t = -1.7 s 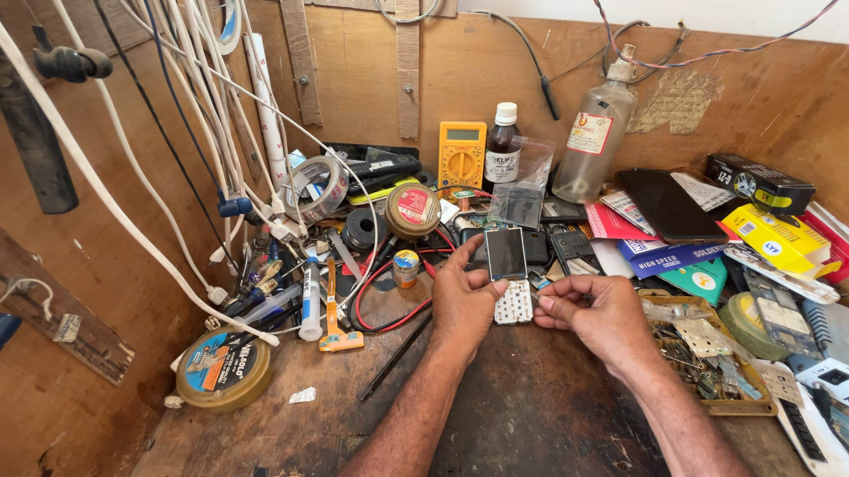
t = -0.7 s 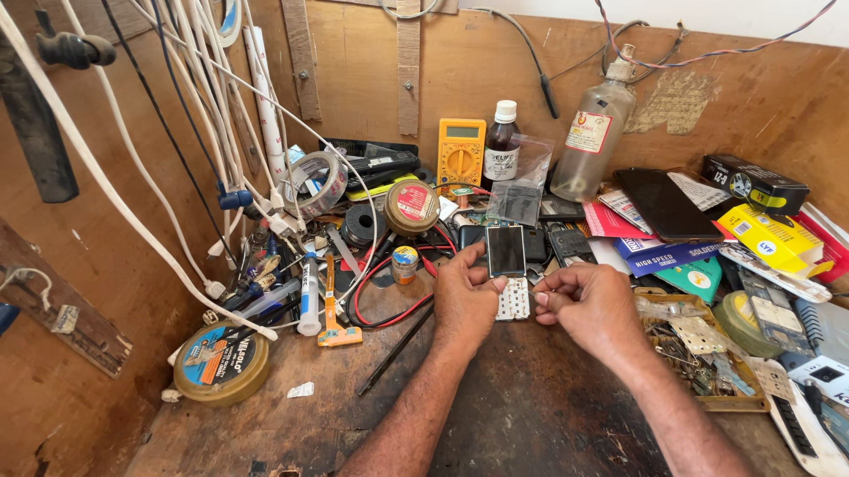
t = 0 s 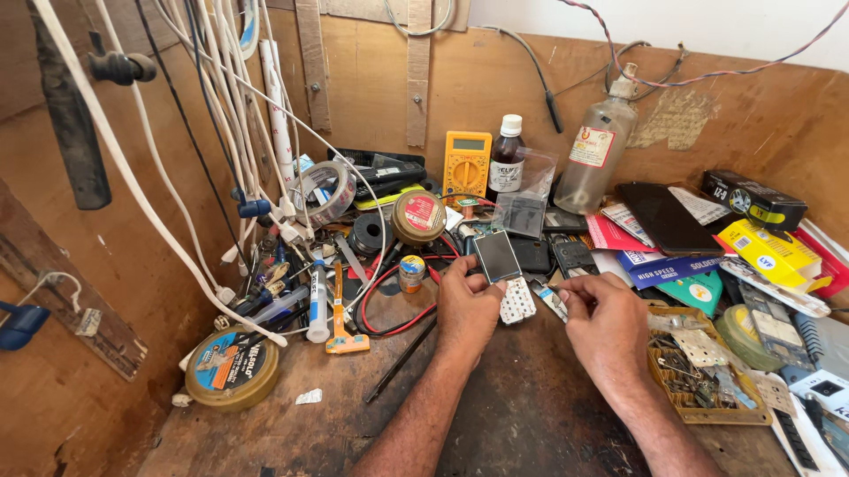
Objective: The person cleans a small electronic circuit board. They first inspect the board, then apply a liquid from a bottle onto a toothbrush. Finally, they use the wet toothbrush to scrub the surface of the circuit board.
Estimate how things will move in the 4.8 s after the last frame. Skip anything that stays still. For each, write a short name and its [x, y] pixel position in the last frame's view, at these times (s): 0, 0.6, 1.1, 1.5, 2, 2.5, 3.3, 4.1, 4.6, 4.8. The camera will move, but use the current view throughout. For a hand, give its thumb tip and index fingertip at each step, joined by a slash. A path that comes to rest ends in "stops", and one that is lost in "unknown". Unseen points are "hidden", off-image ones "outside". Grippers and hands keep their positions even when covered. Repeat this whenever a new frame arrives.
right hand: [567, 297]/[565, 291] [525, 293]/[531, 278] [522, 296]/[529, 281] [523, 296]/[530, 282] [522, 296]/[528, 282] [522, 296]/[529, 281] [522, 295]/[531, 282] [522, 297]/[528, 284] [526, 289]/[532, 287] [527, 292]/[531, 290]

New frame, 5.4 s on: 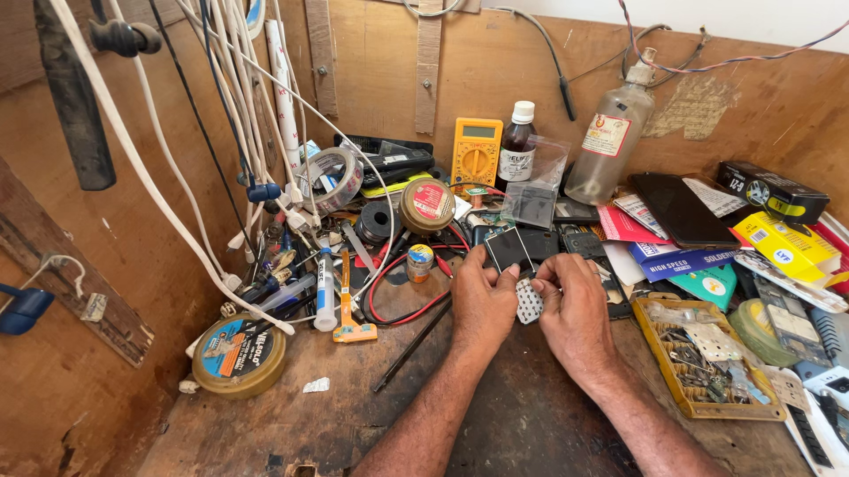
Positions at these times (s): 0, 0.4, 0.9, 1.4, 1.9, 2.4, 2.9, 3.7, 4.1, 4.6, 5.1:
right hand: [542, 283]/[543, 286] [529, 287]/[536, 278] [534, 283]/[540, 283] [541, 287]/[548, 288] [540, 293]/[546, 292] [538, 297]/[541, 290] [527, 302]/[533, 297] [536, 302]/[539, 300] [541, 302]/[541, 304] [542, 304]/[541, 299] [530, 317]/[530, 307]

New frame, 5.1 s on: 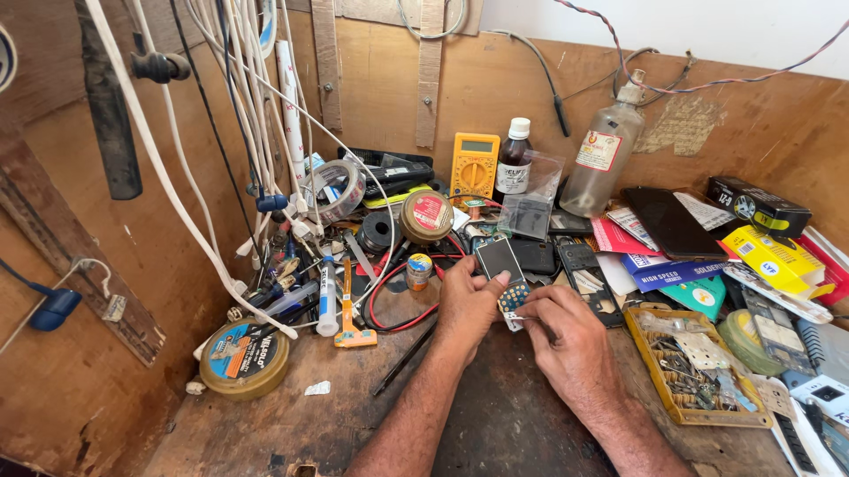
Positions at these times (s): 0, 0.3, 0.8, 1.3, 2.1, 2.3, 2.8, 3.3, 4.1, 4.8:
left hand: [505, 275]/[502, 262] [505, 268]/[514, 276] [512, 295]/[516, 273] [512, 297]/[516, 282] [512, 295]/[518, 281] [512, 295]/[517, 282] [510, 295]/[517, 280] [511, 292]/[515, 280] [509, 289]/[516, 273] [508, 290]/[513, 280]
right hand: [524, 323]/[525, 312] [527, 320]/[531, 310] [524, 321]/[526, 308] [538, 319]/[535, 309] [539, 312]/[539, 315] [536, 316]/[532, 309] [528, 320]/[532, 307] [526, 320]/[526, 306] [527, 320]/[526, 311] [546, 318]/[534, 307]

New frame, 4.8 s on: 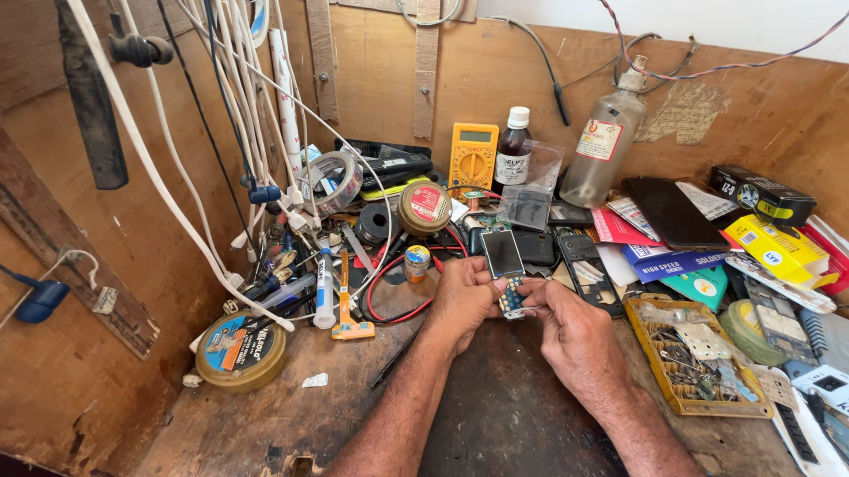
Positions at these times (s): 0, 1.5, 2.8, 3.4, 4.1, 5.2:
phone circuit board with screen: [507, 272] [508, 272] [516, 266] [523, 272] [517, 288] hidden
white keypad dome sheet: [520, 311] [615, 262] [603, 257] stops
left hand: [507, 281]/[513, 272] [505, 280]/[511, 273] [510, 280]/[520, 264] [483, 241]/[522, 260] [515, 285]/[516, 233] [565, 270]/[536, 249]
right hand: [545, 309]/[533, 299] [616, 268]/[633, 248] [523, 302]/[549, 263] [531, 309]/[581, 244] [530, 324]/[580, 254] [585, 288]/[597, 272]

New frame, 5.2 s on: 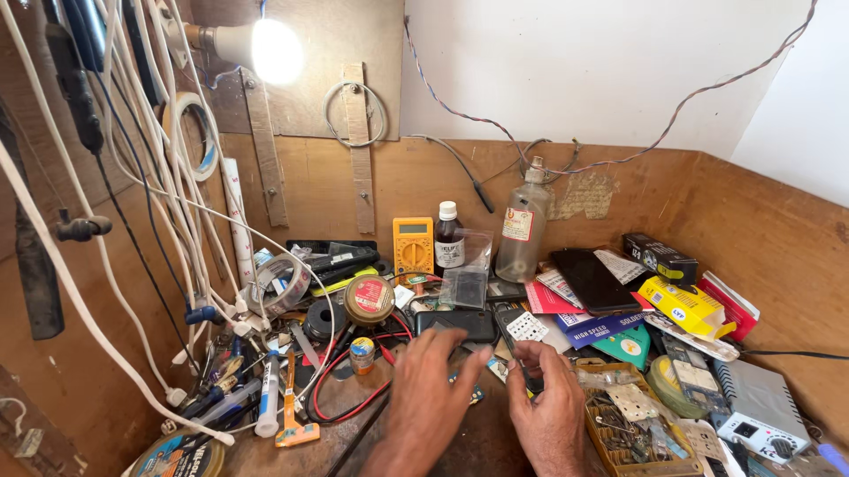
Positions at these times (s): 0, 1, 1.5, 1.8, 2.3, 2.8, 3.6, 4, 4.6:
clear bottle with red and white label: [521, 229] [521, 229] [521, 229] [521, 229] [521, 229] [521, 229] [519, 233] [520, 231] [376, 357]
whitish nozzle bottle cap: [536, 171] [536, 171] [536, 171] [536, 171] [536, 171] [536, 171] [521, 195] [533, 184] [454, 340]
green and white toothbrush: hidden hidden hidden hidden hidden hidden [549, 374] [556, 373] [530, 342]
left hand: [484, 356]/[460, 338] [450, 363]/[442, 343] [253, 423]/[263, 386] [229, 386]/[237, 380] [237, 381]/[234, 360] [313, 338]/[319, 307] [542, 251]/[495, 229] [544, 246]/[503, 217] [388, 404]/[394, 321]
right hand: [514, 366]/[523, 349] [526, 360]/[528, 358] [514, 363]/[517, 364] [508, 368]/[510, 365] [507, 374]/[508, 363] [499, 373]/[506, 356] [539, 381]/[546, 376] [543, 377]/[549, 368] [500, 345]/[496, 346]

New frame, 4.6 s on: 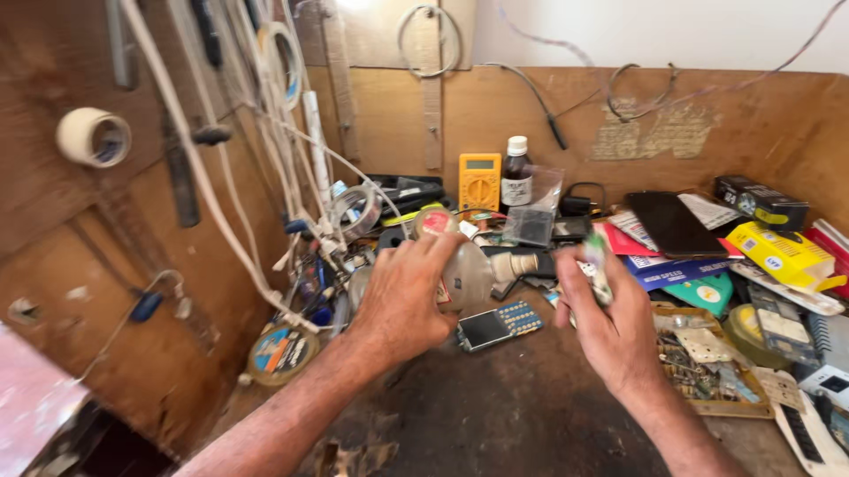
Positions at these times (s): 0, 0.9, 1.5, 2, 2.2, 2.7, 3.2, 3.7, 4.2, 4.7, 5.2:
clear bottle with red and white label: [438, 276] [443, 294] [451, 297] [457, 305] [455, 302] [453, 304] [455, 299] [451, 295] [449, 293] [449, 292] [465, 261]
whitish nozzle bottle cap: [516, 265] [508, 284] [502, 301] [495, 332] [487, 331] [441, 366] [405, 362] [533, 330] [614, 420] stops
green and white toothbrush: [598, 272] [508, 242] [550, 243] [554, 246] [556, 242] [562, 247] [564, 247] [607, 273] [628, 284] [580, 305] [578, 301]
left hand: [448, 317]/[458, 240] [461, 326]/[460, 253] [466, 331]/[468, 266] [469, 337]/[475, 271] [466, 333]/[473, 271] [470, 331]/[471, 272] [468, 332]/[470, 273] [466, 328]/[467, 263] [469, 330]/[473, 265] [470, 332]/[477, 261] [487, 282]/[520, 251]
right hand: [566, 271]/[560, 274] [485, 270]/[495, 259] [502, 285]/[510, 258] [510, 276]/[517, 278] [517, 289]/[522, 284] [515, 290]/[521, 283] [514, 287]/[518, 274] [565, 303]/[583, 303] [599, 296]/[617, 281] [596, 329]/[583, 297] [589, 313]/[576, 290]

